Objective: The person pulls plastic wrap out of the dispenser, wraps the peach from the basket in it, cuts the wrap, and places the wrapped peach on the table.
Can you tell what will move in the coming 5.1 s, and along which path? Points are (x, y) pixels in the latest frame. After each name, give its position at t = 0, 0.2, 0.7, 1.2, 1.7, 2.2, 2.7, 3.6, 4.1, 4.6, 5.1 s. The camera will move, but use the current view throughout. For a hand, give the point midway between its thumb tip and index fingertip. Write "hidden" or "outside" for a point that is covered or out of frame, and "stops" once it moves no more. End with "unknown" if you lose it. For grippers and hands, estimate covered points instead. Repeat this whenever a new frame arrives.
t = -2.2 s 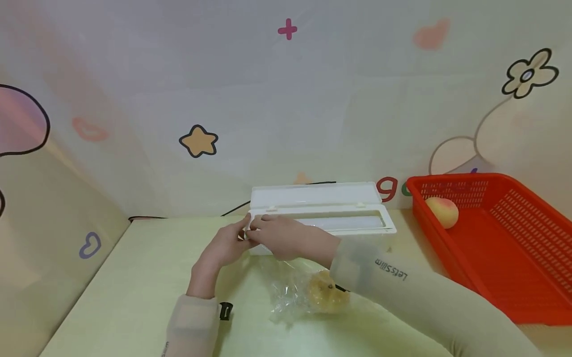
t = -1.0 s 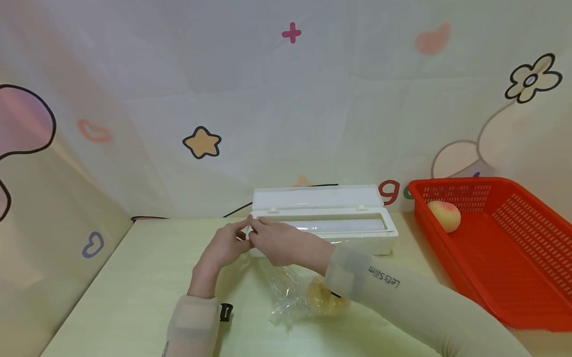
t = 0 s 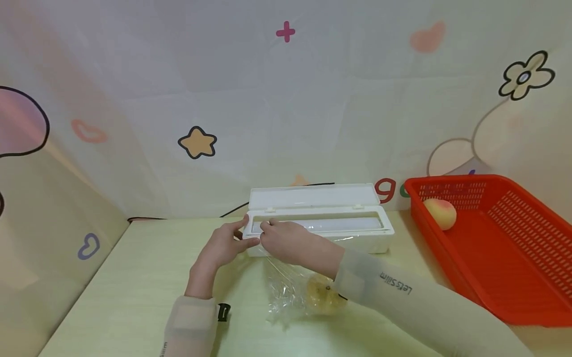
clear plastic wrap sheet: (295, 291) (295, 291) (295, 291) (295, 291) (295, 291) (295, 291) (295, 291) (295, 291) (301, 286) (302, 280) (302, 286)
left hand: (257, 224) (256, 224) (257, 224) (257, 225) (257, 224) (256, 224) (257, 225) (257, 224) (257, 223) (261, 215) (304, 262)
right hand: (274, 239) (279, 238) (307, 234) (324, 233) (346, 234) (349, 238) (371, 239) (334, 264) (325, 290) (322, 272) (318, 279)

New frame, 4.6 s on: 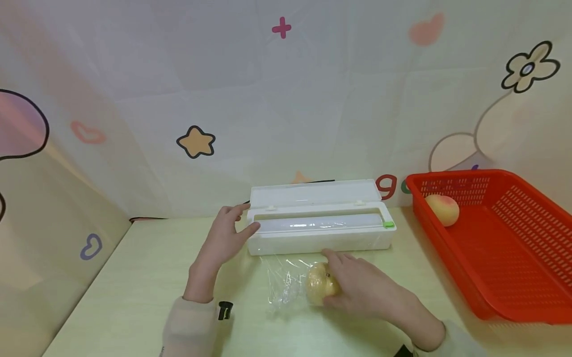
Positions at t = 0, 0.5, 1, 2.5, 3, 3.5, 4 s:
yellow-pink peach: (323, 284) (320, 287) (319, 285) (318, 289) (321, 285) (326, 265) (326, 257)
clear plastic wrap sheet: (299, 281) (300, 287) (314, 282) (306, 290) (312, 283) (318, 261) (320, 254)
left hand: (260, 214) (305, 261) (310, 274) (309, 268) (309, 257) (302, 245) (308, 241)
right hand: (323, 271) (319, 278) (317, 265) (317, 283) (319, 281) (322, 264) (324, 254)

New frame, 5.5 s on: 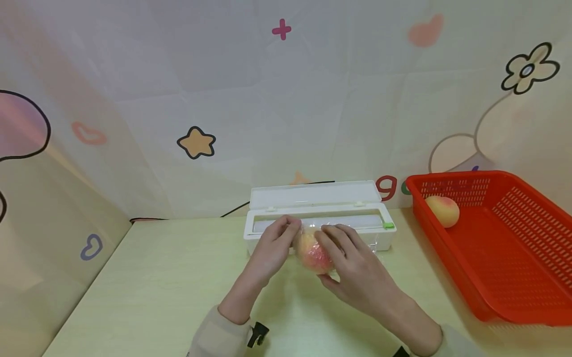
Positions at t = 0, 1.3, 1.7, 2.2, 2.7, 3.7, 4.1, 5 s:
yellow-pink peach: (316, 251) (310, 256) (318, 250) (316, 248) (307, 233) (308, 228) (313, 230) (318, 234)
clear plastic wrap sheet: (312, 246) (310, 254) (317, 248) (316, 247) (312, 232) (319, 228) (320, 229) (320, 233)
left hand: (302, 222) (306, 228) (310, 223) (318, 236) (304, 221) (305, 217) (309, 220) (315, 225)
right hand: (317, 250) (313, 255) (318, 249) (319, 247) (326, 236) (336, 231) stops

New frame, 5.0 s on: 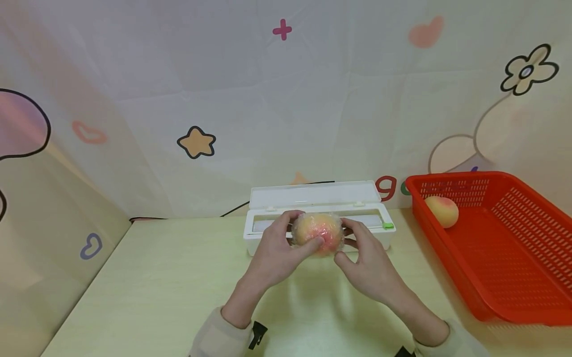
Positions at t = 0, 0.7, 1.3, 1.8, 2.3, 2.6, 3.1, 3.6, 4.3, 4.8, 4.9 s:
left hand: (315, 225) (316, 225) (317, 229) (315, 227) (310, 222) (310, 219) (304, 210) (317, 233) (312, 225) (310, 220) (310, 220)
right hand: (335, 232) (334, 231) (329, 235) (326, 234) (323, 233) (320, 234) (322, 232) (323, 231) (328, 225) stops

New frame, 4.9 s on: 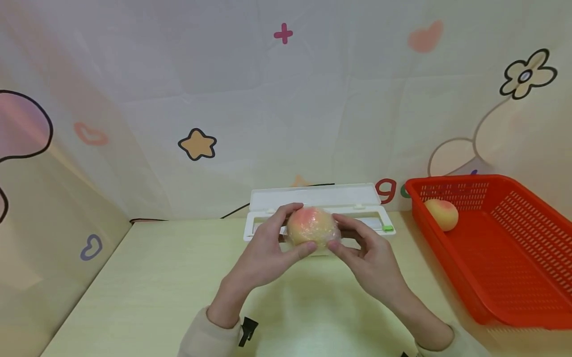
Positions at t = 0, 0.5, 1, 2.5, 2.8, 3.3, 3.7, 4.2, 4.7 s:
yellow-pink peach: (311, 229) (308, 230) (304, 231) (192, 240) (178, 243) (171, 248) stops
clear plastic wrap sheet: (313, 230) (312, 232) (309, 233) (194, 242) (181, 246) (175, 251) stops
left hand: (311, 222) (311, 221) (309, 224) (203, 230) (187, 233) (180, 236) (202, 216) (268, 227) (271, 230)
right hand: (329, 229) (327, 234) (326, 245) (331, 249) (336, 246) (341, 242) (345, 236) (347, 235) (350, 236)

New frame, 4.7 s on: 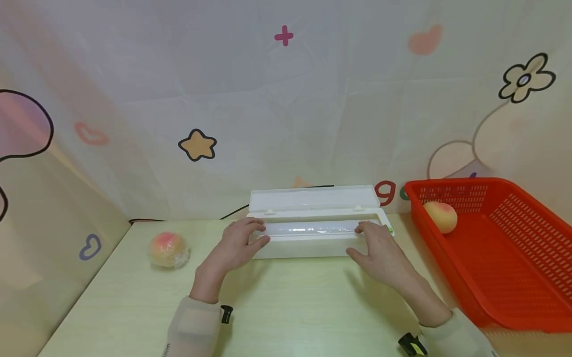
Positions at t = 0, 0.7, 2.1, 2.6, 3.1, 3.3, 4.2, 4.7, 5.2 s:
clear plastic wrap sheet: (309, 229) (311, 227) (311, 221) (311, 222) (312, 223) (313, 223) (314, 225) (314, 221) (315, 218)
left hand: (270, 231) (270, 225) (265, 215) (263, 218) (263, 217) (263, 219) (262, 216) (260, 212) (259, 209)
right hand: (349, 238) (353, 233) (358, 218) (358, 213) (361, 214) (363, 214) (368, 221) (370, 213) (370, 209)

